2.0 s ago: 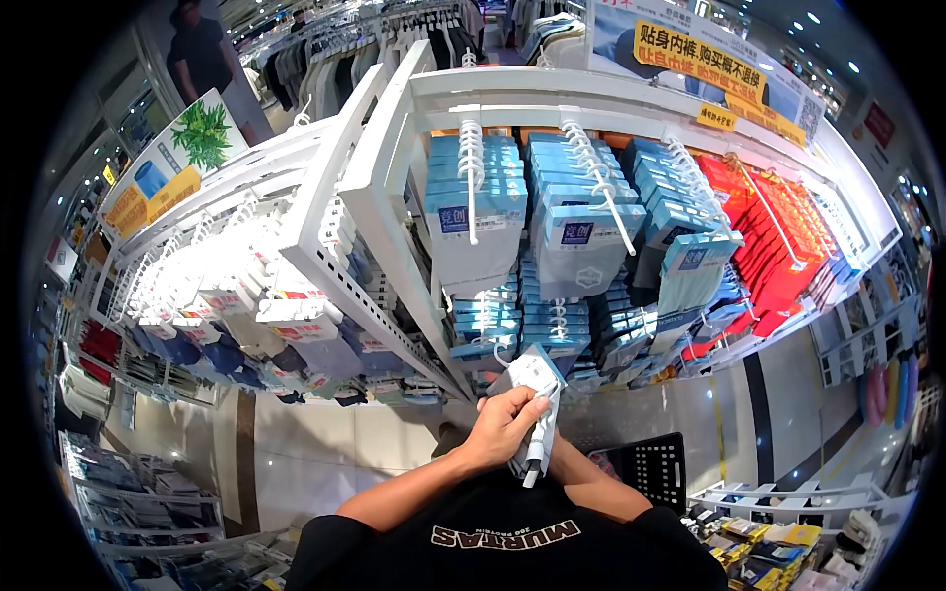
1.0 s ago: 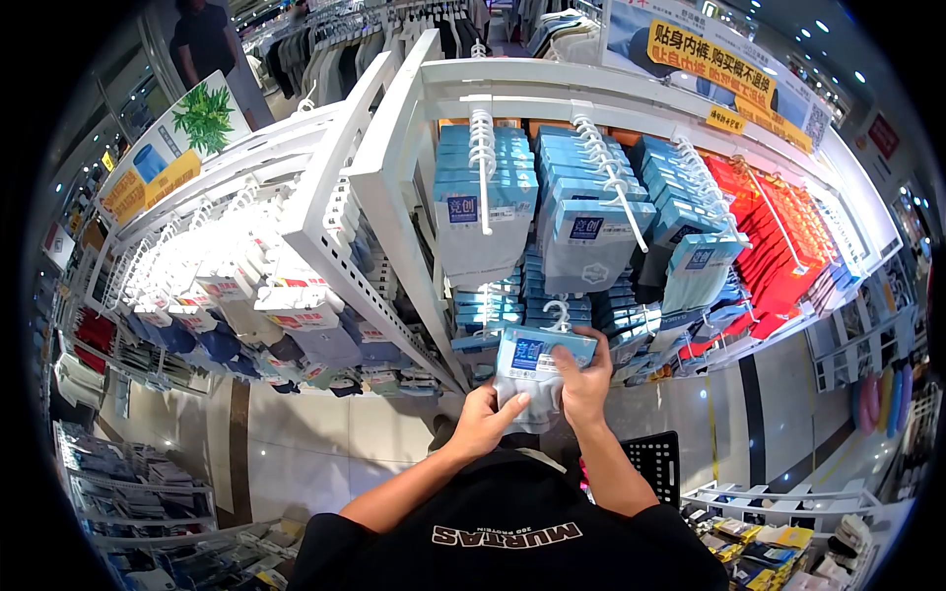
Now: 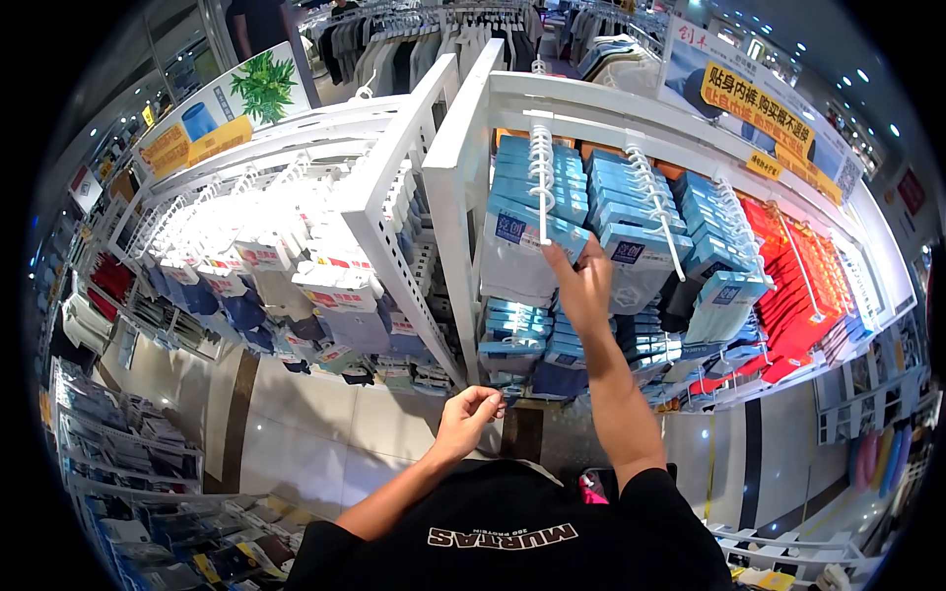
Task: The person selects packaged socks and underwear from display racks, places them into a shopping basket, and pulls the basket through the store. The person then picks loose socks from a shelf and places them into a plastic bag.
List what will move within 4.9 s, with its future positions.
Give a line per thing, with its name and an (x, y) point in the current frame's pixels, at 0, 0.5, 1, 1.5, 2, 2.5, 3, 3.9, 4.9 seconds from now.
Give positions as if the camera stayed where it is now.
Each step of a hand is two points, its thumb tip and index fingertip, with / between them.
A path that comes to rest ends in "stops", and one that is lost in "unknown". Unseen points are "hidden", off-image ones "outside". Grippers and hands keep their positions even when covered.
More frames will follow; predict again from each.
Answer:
navy underwear pack with blue header: (559, 380) (559, 380) (570, 374) (553, 369) (564, 375) (567, 405) (557, 416) (550, 426) (579, 368)
left hand: (495, 397)/(500, 398) (499, 404)/(501, 406) (527, 415)/(528, 417) (521, 410)/(522, 411) (521, 405)/(523, 405) (557, 424)/(556, 422) (565, 410)/(562, 416) (535, 403)/(547, 411) (492, 370)/(489, 360)
right hand: (548, 245)/(552, 235) (584, 350)/(599, 335) (581, 378)/(609, 365) (572, 371)/(593, 366) (581, 379)/(587, 371) (593, 387)/(594, 376) (577, 384)/(551, 383) (575, 397)/(567, 394) (607, 383)/(620, 380)

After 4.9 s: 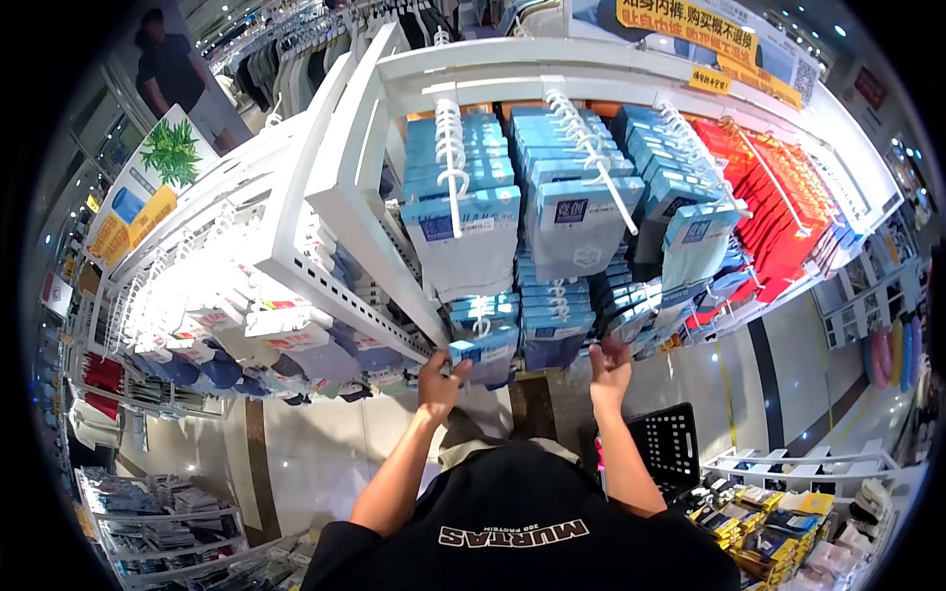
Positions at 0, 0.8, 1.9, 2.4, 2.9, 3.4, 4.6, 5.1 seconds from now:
pale lavender underwear pack with blue header: (485, 358) (547, 400) (551, 411) (520, 356) (489, 337) (484, 344) hidden (425, 360)
gray-blue underwear pack with white header: (313, 352) (313, 352) (313, 352) (313, 352) (313, 352) (313, 352) (297, 391) (318, 434)
left hand: (469, 363)/(464, 353) (538, 426)/(542, 425) (539, 397)/(547, 419) (491, 388)/(492, 384) (458, 413)/(464, 410) (384, 405)/(391, 405) (271, 403)/(275, 383) (300, 457)/(308, 448)
right hand: (591, 347)/(606, 340) (568, 364)/(568, 348) (542, 375)/(530, 386) (534, 344)/(550, 324) (498, 340)/(509, 322) (494, 343)/(503, 333) (282, 385)/(308, 361) (315, 396)/(315, 397)

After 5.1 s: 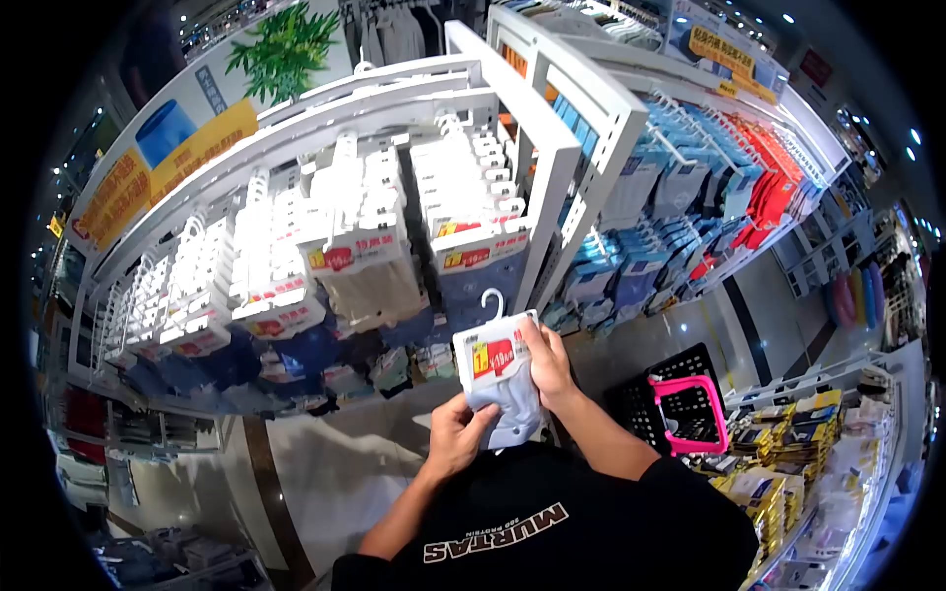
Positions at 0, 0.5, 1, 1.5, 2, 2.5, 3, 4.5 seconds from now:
gray-blue underwear pack with white header: (501, 378) (512, 386) (516, 346) (491, 291) (491, 277) stops
beige underwear pack with white header: (365, 275) (365, 275) (365, 275) (365, 275) (365, 275) (379, 277) (383, 316) (505, 392)
left hand: (494, 408)/(497, 396) (511, 374)/(507, 400) (457, 377)/(476, 387) (441, 374)/(446, 370) (351, 293)/(302, 276) (353, 278)/(344, 268) (340, 322)/(345, 304) (482, 401)/(494, 402)
right hand: (525, 321)/(506, 330) (490, 364)/(489, 388) (553, 292)/(537, 293) (511, 249)/(518, 236) (525, 282)/(537, 267) (550, 308)/(558, 296) (539, 318)/(536, 309) (475, 366)/(452, 372)

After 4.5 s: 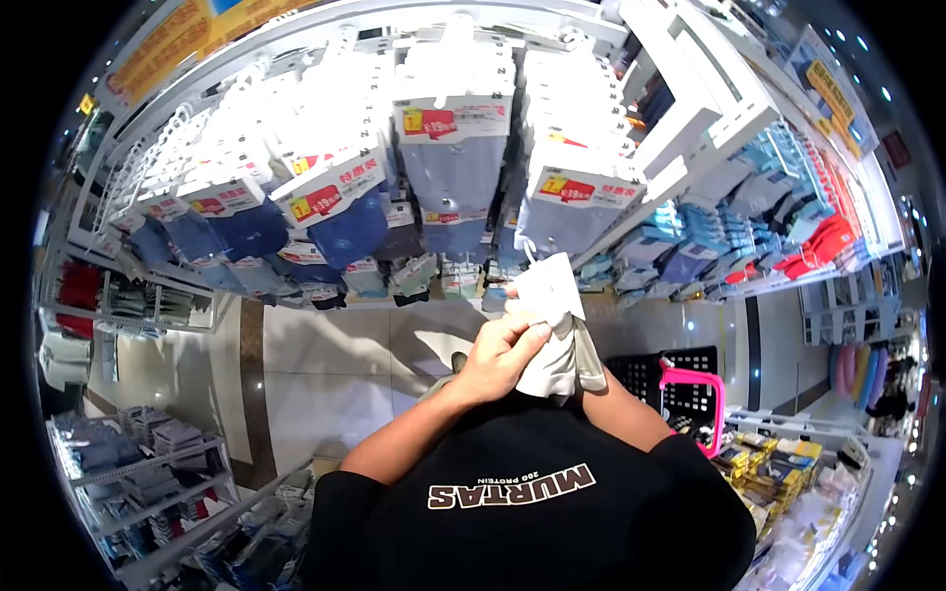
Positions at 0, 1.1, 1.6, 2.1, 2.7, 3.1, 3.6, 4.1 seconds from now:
beige underwear pack with white header: (556, 328) (468, 146) (465, 329) (465, 329) (465, 329) (465, 329) (466, 331) (420, 344)
left hand: (543, 330)/(552, 335) (307, 236)/(276, 233) (313, 215)/(323, 210) (308, 210)/(306, 201) (467, 399)/(455, 399) (460, 417)/(453, 421) (438, 405)/(430, 407) (467, 404)/(460, 407)
right hand: (538, 292)/(508, 291) (487, 125)/(508, 99) (485, 177)/(536, 104) (459, 305)/(458, 280) (511, 345)/(509, 335) (478, 338)/(481, 325) (468, 335)/(471, 317) (430, 347)/(431, 337)

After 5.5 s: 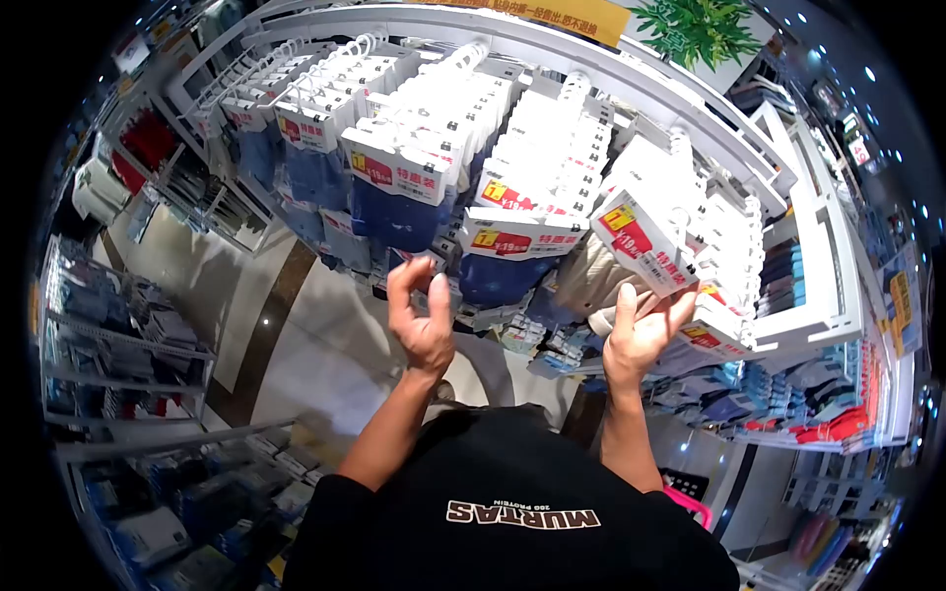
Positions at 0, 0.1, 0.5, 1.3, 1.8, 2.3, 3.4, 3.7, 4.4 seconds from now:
blue patterned underwear pack with white header: (513, 257) (513, 257) (534, 288) (521, 381) (545, 384) (500, 327) (504, 251) (533, 264) (533, 264)
dark blue underwear pack with white header: (396, 197) (396, 197) (396, 197) (396, 197) (396, 197) (396, 197) (416, 203) (412, 223) (457, 345)
left hand: (439, 279)/(426, 261) (465, 251)/(442, 222) (497, 260)/(502, 247) (508, 372)/(509, 381) (504, 362)/(506, 379) (455, 300)/(477, 294) (374, 194)/(379, 180) (352, 211)/(364, 190) (418, 326)/(436, 318)
right hand: (627, 289)/(688, 271) (623, 307)/(701, 294) (567, 342)/(619, 314) (504, 339)/(488, 330) (519, 348)/(502, 348) (531, 308)/(551, 282) (532, 279)/(588, 247) (530, 286)/(584, 255) (457, 308)/(488, 277)

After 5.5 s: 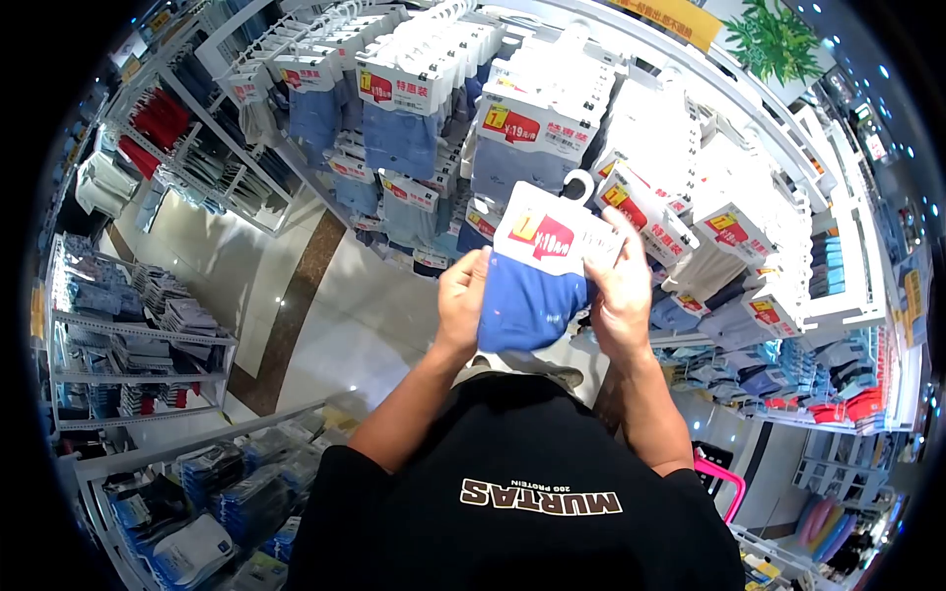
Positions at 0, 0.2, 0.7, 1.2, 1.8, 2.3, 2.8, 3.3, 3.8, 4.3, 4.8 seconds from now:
dark blue underwear pack with white header: (540, 269) (565, 190) (515, 165) (510, 171) (510, 171) hidden hidden hidden hidden hidden hidden
black shopping basket with pink handle: (711, 473) (711, 473) (711, 473) (711, 473) (711, 473) (750, 508) (763, 521) (787, 510) (803, 501) (818, 508) (827, 507)
left hand: (484, 251)/(509, 269) (480, 259)/(496, 267) (420, 408)/(416, 408) (448, 372)/(446, 377) (486, 351)/(481, 355) (618, 386)/(611, 387) (747, 495)/(761, 491) (757, 504)/(756, 501) (776, 507)/(774, 504) (794, 501)/(793, 497) (807, 497)/(806, 494)
right hand: (591, 253)/(605, 214) (591, 190)/(624, 149) (548, 170)/(577, 125) (550, 366)/(557, 337) (709, 439)/(723, 433) (717, 522)/(725, 529) (728, 521)/(728, 527) (745, 523)/(746, 526) (763, 526)/(765, 527) (786, 517)/(786, 518) (800, 513)/(799, 513)

